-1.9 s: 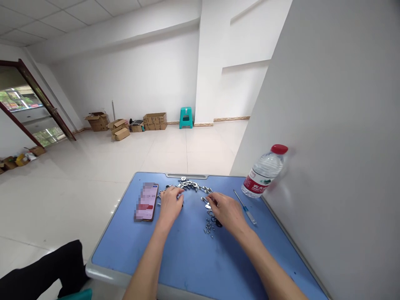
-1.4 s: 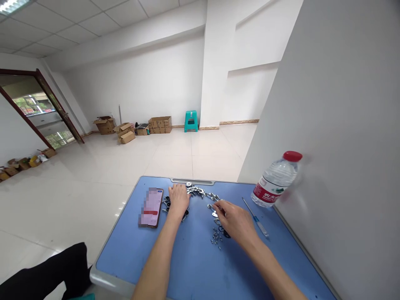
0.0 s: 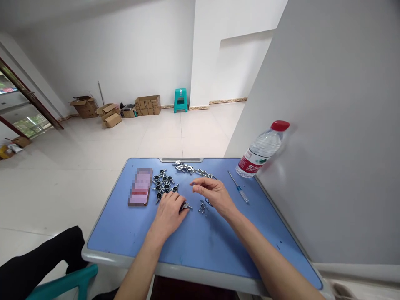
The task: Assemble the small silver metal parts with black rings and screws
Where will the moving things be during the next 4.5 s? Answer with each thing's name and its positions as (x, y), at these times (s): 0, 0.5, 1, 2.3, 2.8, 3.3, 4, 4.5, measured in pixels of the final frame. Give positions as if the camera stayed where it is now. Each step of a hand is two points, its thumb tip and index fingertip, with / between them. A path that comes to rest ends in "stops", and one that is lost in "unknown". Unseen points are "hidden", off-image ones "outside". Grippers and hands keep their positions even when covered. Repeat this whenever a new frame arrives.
small thin screwdriver: (193, 184) (189, 198) stops
right hand: (191, 186)/(191, 186) (189, 187)/(190, 192) (191, 188)/(189, 193) (186, 193)/(185, 198) (189, 193)/(180, 192) (191, 189)/(184, 179) (190, 190)/(181, 183) (191, 192)/(180, 182)

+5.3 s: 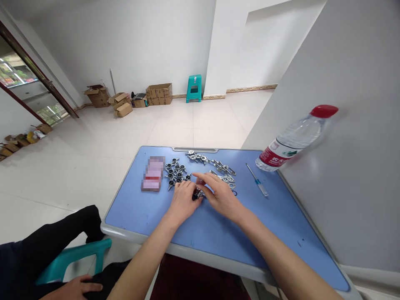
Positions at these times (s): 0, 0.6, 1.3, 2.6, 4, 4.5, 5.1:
small thin screwdriver: (201, 185) (202, 185) hidden hidden hidden hidden (216, 179)
right hand: (202, 184)/(190, 175) (204, 181)/(193, 172) (200, 180)/(192, 176) (202, 181)/(190, 171) (201, 181)/(191, 169) (201, 183)/(190, 174) (217, 171)/(209, 166)

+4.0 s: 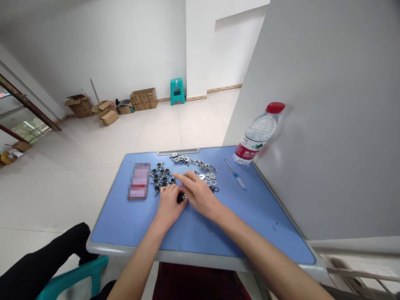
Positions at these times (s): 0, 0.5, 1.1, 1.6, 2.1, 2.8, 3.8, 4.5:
right hand: (182, 184)/(171, 174) (182, 186)/(171, 179) (195, 173)/(188, 169) (190, 191)/(188, 194) (196, 187)/(193, 191) (185, 190)/(184, 192) (193, 191)/(187, 192) (191, 192)/(187, 194)

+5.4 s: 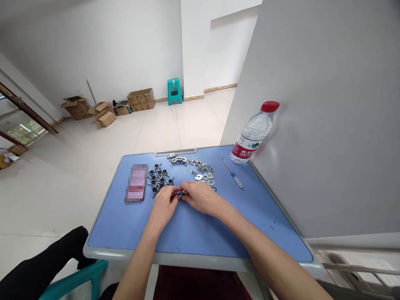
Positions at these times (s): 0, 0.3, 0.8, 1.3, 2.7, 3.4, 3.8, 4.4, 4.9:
left hand: (174, 196)/(180, 194) (175, 195)/(181, 195) (170, 191)/(178, 191) (176, 190)/(178, 189) (197, 196)/(201, 201) (181, 195)/(183, 189) (180, 197)/(183, 196) (175, 192)/(177, 191) (178, 190)/(181, 186)
right hand: (185, 195)/(181, 193) (181, 200)/(183, 197) (182, 195)/(182, 201) (185, 186)/(184, 193) (211, 173)/(209, 178) (203, 174)/(199, 176) (194, 184)/(190, 187) (188, 191)/(184, 194) (198, 177)/(198, 182)

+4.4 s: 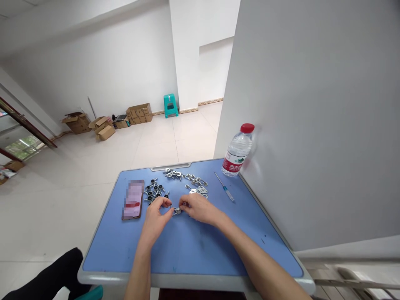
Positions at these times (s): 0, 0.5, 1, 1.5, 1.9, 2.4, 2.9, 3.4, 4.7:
silver metal part with black ring: (176, 212) (179, 212) (178, 211) (178, 212) (178, 212) (178, 212) (179, 211) (177, 201) hidden
left hand: (171, 209)/(172, 207) (174, 206)/(176, 202) (173, 212)/(175, 212) (169, 202)/(171, 207) (174, 205)/(178, 206) (167, 202)/(171, 202) (178, 213)/(182, 210) (174, 203)/(181, 197) (168, 189)/(171, 185)
right hand: (183, 206)/(179, 210) (193, 193)/(192, 197) (204, 200)/(203, 204) (179, 194)/(186, 206) (173, 197)/(177, 205) (193, 187)/(191, 189) (190, 188)/(187, 190) (189, 186)/(187, 188) (195, 182)/(193, 185)

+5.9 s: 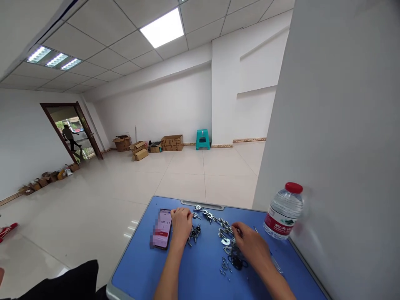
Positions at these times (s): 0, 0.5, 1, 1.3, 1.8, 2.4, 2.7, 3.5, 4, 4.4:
silver metal part with black ring: hidden (214, 258) (210, 255) (209, 261) stops
small thin screwdriver: hidden hidden (224, 226) (218, 235) (216, 253) (214, 251) (213, 251) (213, 254) hidden hidden
left hand: (192, 214)/(194, 219) (208, 251)/(210, 259) (208, 261)/(213, 249) (211, 264)/(216, 261) (211, 263)/(213, 263) (210, 265)/(213, 263) (210, 264)/(213, 264) (212, 265)/(213, 265) (211, 266)/(216, 261) (212, 266)/(217, 260)
right hand: (234, 226)/(231, 229) (229, 220)/(226, 223) (227, 221)/(222, 227) (217, 229)/(216, 234) (211, 240)/(213, 244) (211, 238)/(212, 243) (211, 241)/(211, 248) (212, 244)/(205, 246) (208, 243)/(202, 247) (209, 245)/(202, 247)

